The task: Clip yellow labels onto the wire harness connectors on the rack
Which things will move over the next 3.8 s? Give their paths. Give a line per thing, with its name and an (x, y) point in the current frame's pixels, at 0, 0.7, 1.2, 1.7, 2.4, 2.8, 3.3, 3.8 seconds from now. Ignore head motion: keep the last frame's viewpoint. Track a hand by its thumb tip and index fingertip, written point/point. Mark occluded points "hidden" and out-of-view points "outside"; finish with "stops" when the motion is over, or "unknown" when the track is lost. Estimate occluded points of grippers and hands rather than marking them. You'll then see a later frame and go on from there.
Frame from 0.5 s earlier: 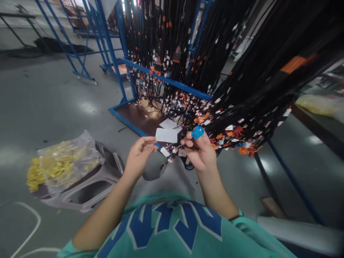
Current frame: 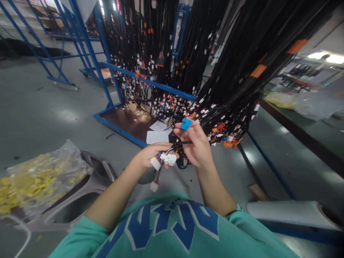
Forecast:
black wire harness with coloured connectors: (177, 146) (172, 141) (161, 130) (158, 131) (155, 127) (159, 133) (162, 137) (161, 139)
left hand: (172, 149)/(180, 149) (156, 138)/(171, 137) (136, 130)/(152, 126) (126, 131)/(147, 126) (120, 124)/(139, 121) (132, 127)/(149, 124) (135, 127)/(155, 131) (132, 127)/(154, 132)
right hand: (190, 128)/(186, 123) (195, 140)/(188, 130) (210, 122)/(215, 118) (169, 148)/(179, 134) (168, 133)/(165, 130) (159, 147)/(156, 144) (162, 156)/(157, 138) (155, 160)/(151, 154)

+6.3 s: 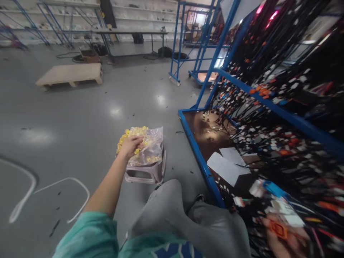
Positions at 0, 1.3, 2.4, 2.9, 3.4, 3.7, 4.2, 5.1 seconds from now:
small yellow label clip: (137, 150) outside outside outside outside outside outside outside
left hand: (144, 140)/(144, 139) outside outside outside outside outside outside outside

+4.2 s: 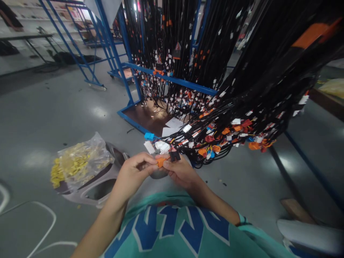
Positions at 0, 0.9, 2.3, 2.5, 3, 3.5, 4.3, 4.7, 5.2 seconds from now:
black wire harness with coloured connectors: (178, 143) (178, 143) (180, 146) (181, 142) (183, 144) (182, 143) (172, 127) (173, 129) (176, 131)
left hand: (159, 166)/(156, 165) (158, 165)/(156, 167) (165, 170)/(157, 168) (160, 160)/(155, 161) (148, 141)/(165, 144) (158, 158)/(159, 145) (124, 130)/(128, 125) (132, 131)/(137, 129) (123, 145)/(133, 140)
right hand: (163, 164)/(160, 155) (163, 163)/(160, 155) (162, 169)/(165, 166) (168, 161)/(166, 159) (172, 155)/(172, 163) (175, 162)/(170, 146) (179, 139)/(180, 137) (171, 136)/(175, 139) (201, 131)/(195, 114)

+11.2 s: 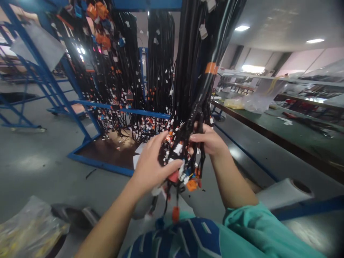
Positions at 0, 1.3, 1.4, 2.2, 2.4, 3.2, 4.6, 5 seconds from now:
black wire harness with coloured connectors: (183, 147) (176, 143) (177, 143) (176, 142) (174, 146) (179, 144) (170, 148) (176, 155)
right hand: (191, 139)/(189, 134) (181, 140)/(174, 138) (179, 138)/(173, 138) (183, 143)/(174, 144) (169, 139)/(166, 142) (180, 132)/(179, 134) (174, 133)/(169, 136) (186, 151)/(185, 150)

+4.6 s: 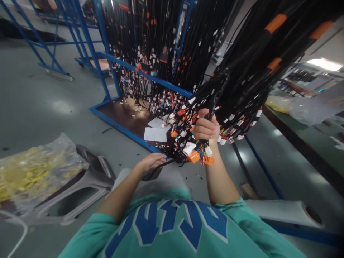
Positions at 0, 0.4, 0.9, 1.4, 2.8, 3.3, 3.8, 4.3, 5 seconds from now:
black wire harness with coloured connectors: (199, 128) (202, 137) (203, 137) (204, 136) (203, 133) stops
left hand: (167, 153)/(167, 156) (164, 123)/(172, 134) (175, 151)/(176, 140) (173, 143)/(175, 143) (172, 144)/(153, 130) (170, 144)/(147, 128) (169, 141)/(148, 127) (173, 143)/(151, 129) (200, 154)/(192, 147)
right hand: (210, 111)/(203, 112) (224, 136)/(225, 134) (234, 146)/(233, 145) (235, 147)/(232, 146) (233, 142)/(233, 144) (227, 134)/(217, 140) (220, 138)/(201, 140) (212, 131)/(200, 136) (208, 126)/(197, 136)

